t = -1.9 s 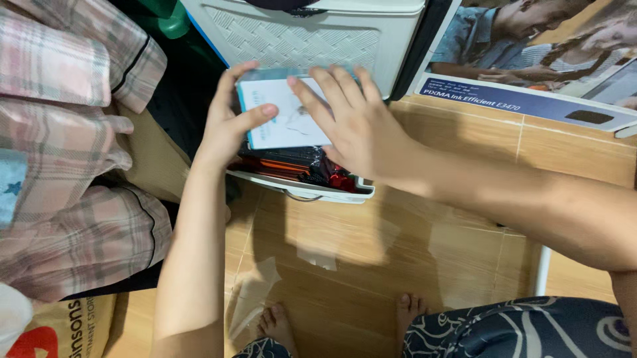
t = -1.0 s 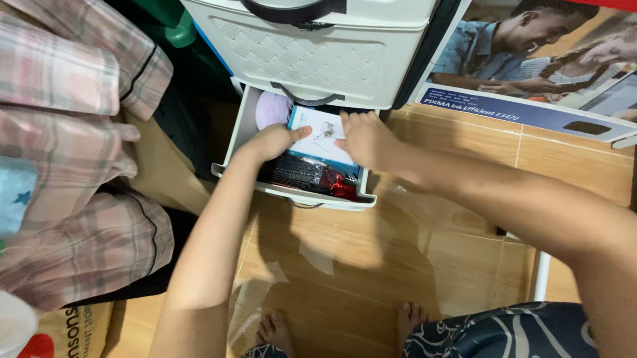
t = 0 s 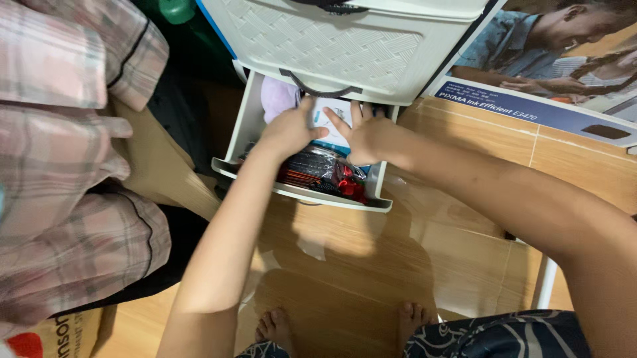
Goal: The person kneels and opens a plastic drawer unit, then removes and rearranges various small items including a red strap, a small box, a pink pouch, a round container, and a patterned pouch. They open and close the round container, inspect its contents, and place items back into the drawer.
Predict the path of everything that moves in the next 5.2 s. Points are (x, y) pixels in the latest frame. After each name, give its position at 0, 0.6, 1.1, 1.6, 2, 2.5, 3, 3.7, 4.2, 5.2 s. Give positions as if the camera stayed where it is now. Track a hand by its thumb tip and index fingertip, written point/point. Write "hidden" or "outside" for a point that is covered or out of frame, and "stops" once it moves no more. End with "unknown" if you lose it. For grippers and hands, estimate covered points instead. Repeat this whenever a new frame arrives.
white plastic drawer with red and black packets: (304, 161) (304, 161) (300, 159) (332, 114) (343, 115) hidden hidden hidden hidden hidden
white plastic drawer with pink items: (323, 50) (323, 50) (323, 50) (295, 37) (315, 39) (275, 115) (264, 159) stops
black and gold patterned pouch: hidden hidden hidden hidden hidden (283, 142) (293, 124) outside (448, 187) (432, 239)
left hand: (324, 135)/(308, 97) (306, 127)/(288, 113) (196, 83)/(188, 77) (307, 91)/(308, 65) (315, 96)/(316, 83) (292, 208)/(290, 194) (327, 239)/(323, 224) outside (419, 219)/(417, 199) (244, 99)/(220, 53)
right hand: (350, 160)/(324, 108) (346, 161)/(336, 127) (322, 198)/(266, 162) (334, 128)/(333, 123) (342, 180)/(342, 176) (377, 104)/(352, 59) (313, 123)/(324, 120) outside (470, 162)/(470, 168) (329, 168)/(362, 109)

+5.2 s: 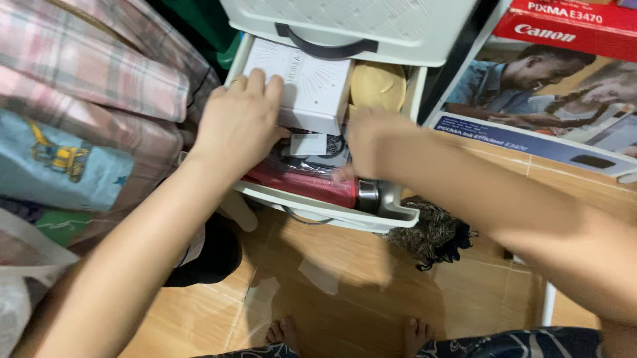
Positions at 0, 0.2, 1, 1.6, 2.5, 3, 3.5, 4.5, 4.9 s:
bagged phone case with QR code: (314, 151) (309, 156) (348, 130) (341, 74) (320, 94) (332, 95) (337, 100) (445, 81) (427, 110)
clear screen protector pack with orange tab: hidden hidden (318, 183) (318, 183) (318, 183) (318, 183) (318, 183) (343, 170) (355, 165)
left hand: (283, 128)/(272, 97) (282, 112)/(272, 86) (282, 100)/(264, 81) (314, 112)/(306, 110) (319, 112)/(315, 110) (287, 84)/(216, 6) (316, 102)/(280, 98) (303, 172)/(304, 146) (318, 172)/(324, 154)
right hand: (341, 181)/(367, 140) (346, 191)/(358, 137) (430, 165)/(436, 116) (389, 95)/(381, 83) (382, 110)/(379, 39) (369, 118)/(363, 61) (370, 101)/(371, 75) (472, 45)/(472, 26) (440, 77)/(449, 48)

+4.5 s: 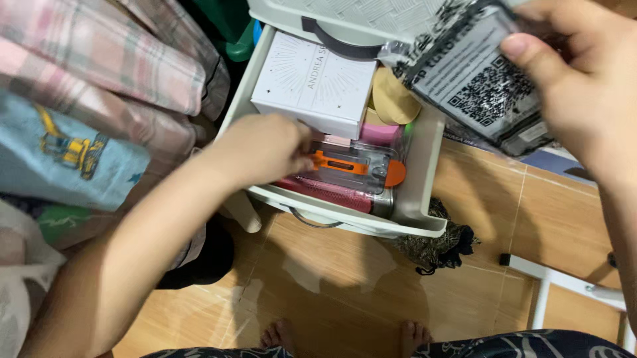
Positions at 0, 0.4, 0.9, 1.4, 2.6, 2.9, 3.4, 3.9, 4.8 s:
bagged phone case with QR code: (478, 78) (463, 103) (505, 109) hidden (448, 69) (434, 61) (430, 50) (483, 50) (537, 76)
clear screen protector pack with orange tab: (350, 166) (361, 161) (329, 112) (410, 90) (425, 70) (411, 65) (412, 60) (456, 65) (505, 80)
pink mesh pouch: (323, 192) (323, 192) (323, 192) (323, 192) (332, 184) (328, 186) (300, 153) (206, 56) (326, 272)
left hand: (310, 166)/(311, 139) (322, 166)/(329, 149) (295, 109)/(287, 115) (366, 122)/(334, 33) (311, 189)/(323, 153) (313, 209)/(305, 178) (285, 143)/(272, 142) (197, 58)/(187, 50) (327, 280)/(336, 270)
right hand: (502, 41)/(502, 21) (463, 74)/(473, 43) (495, 57)/(474, 47) (488, 51)/outside (417, 93)/(443, 40) (407, 97)/(425, 37) (428, 76)/(424, 39) (475, 53)/(450, 35) (510, 39)/(488, 24)

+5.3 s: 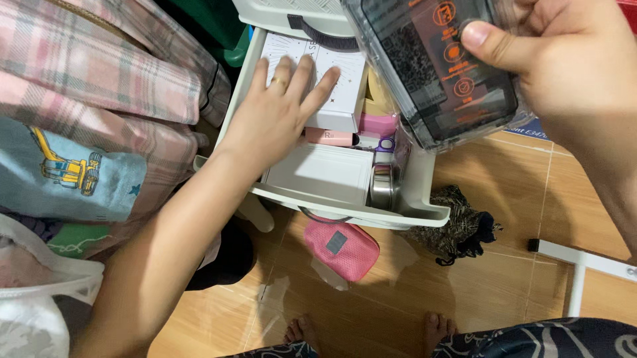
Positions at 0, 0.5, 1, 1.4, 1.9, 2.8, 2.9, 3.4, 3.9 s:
bagged phone case with QR code: (428, 65) (454, 64) (508, 45) (496, 64) (544, 121) (495, 253) stops
clear screen protector pack with orange tab: (443, 65) (469, 64) (522, 45) (512, 58) (542, 114) (496, 251) stops
white Andrea box: (314, 82) (310, 76) (344, 238) (394, 328) (376, 238) (374, 264) stops
round beige container with yellow dumpling toy: (378, 99) (378, 99) (378, 99) (378, 99) (378, 99) (378, 99) (388, 122) (365, 130) hidden
round beige woven-pattern lid: (379, 87) (379, 87) (379, 87) (379, 87) (379, 87) (379, 87) (389, 115) (361, 125) (384, 131)
left hand: (306, 123)/(331, 64) (308, 106)/(304, 65) (255, 255)/(253, 236) (340, 344)/(352, 314) (365, 263)/(377, 248) (374, 159)/(395, 71) (371, 154)/(395, 77) (334, 165)/(371, 68) (392, 187)/(415, 26)
right hand: (474, 29)/(456, 15) (489, 17)/(471, 3) (497, 19)/outside (486, 33)/(476, 4) (556, 97)/(557, 88) (486, 185)/(490, 168) (478, 170)/(478, 153) (415, 48)/(411, 45) (425, 37)/(351, 37)

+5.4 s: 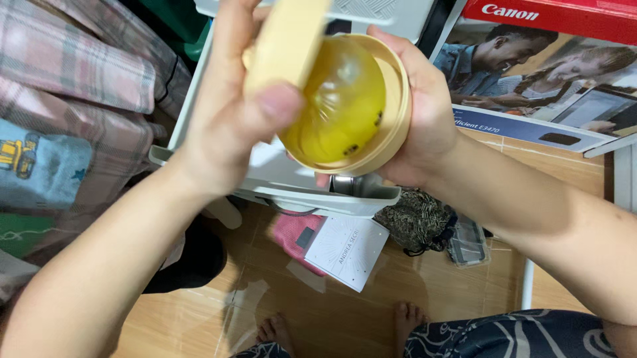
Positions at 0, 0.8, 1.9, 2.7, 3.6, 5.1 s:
round beige container with yellow dumpling toy: (343, 104) (374, 128) (332, 136) hidden (615, 174) outside
round beige woven-pattern lid: (287, 45) (321, 92) (417, 23) (583, 184) (583, 184) (544, 164)
left hand: (300, 122)/outside (334, 155)/outside (293, 114)/(272, 1) (408, 119)/(400, 46) (567, 223)/(547, 129) (541, 219)/(491, 115)
right hand: (377, 37)/(309, 64) (375, 57)/(310, 62) (364, 82)/(309, 84) (407, 47)/(352, 52) (585, 175)/(547, 160) (561, 210)/(530, 155)

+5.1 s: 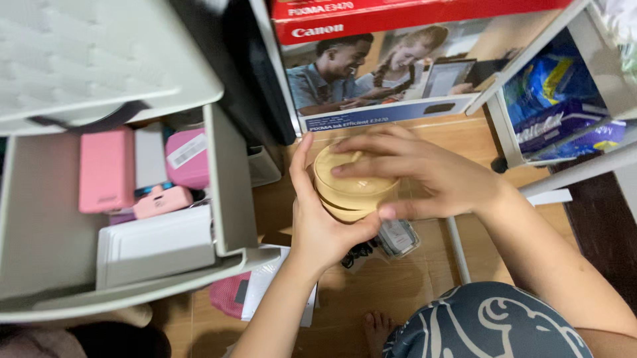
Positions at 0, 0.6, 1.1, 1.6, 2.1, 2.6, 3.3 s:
round beige container with yellow dumpling toy: (353, 189) (231, 181) (223, 182) (237, 188) (243, 194) (245, 208) (242, 189)
round beige woven-pattern lid: (356, 171) (216, 174) (170, 202) (207, 192) (204, 202) (212, 217) outside
left hand: (383, 216)/(308, 137) (275, 251)/(117, 136) (254, 253)/(122, 154) (277, 246)/(195, 149) (282, 238)/(187, 156) (283, 257)/(203, 161) (112, 240)/outside
right hand: (381, 208)/(341, 168) (299, 107)/(220, 116) (263, 93)/(179, 114) (251, 119)/(190, 137) (241, 119)/(188, 143) (239, 143)/(193, 153) (259, 129)/(185, 161)

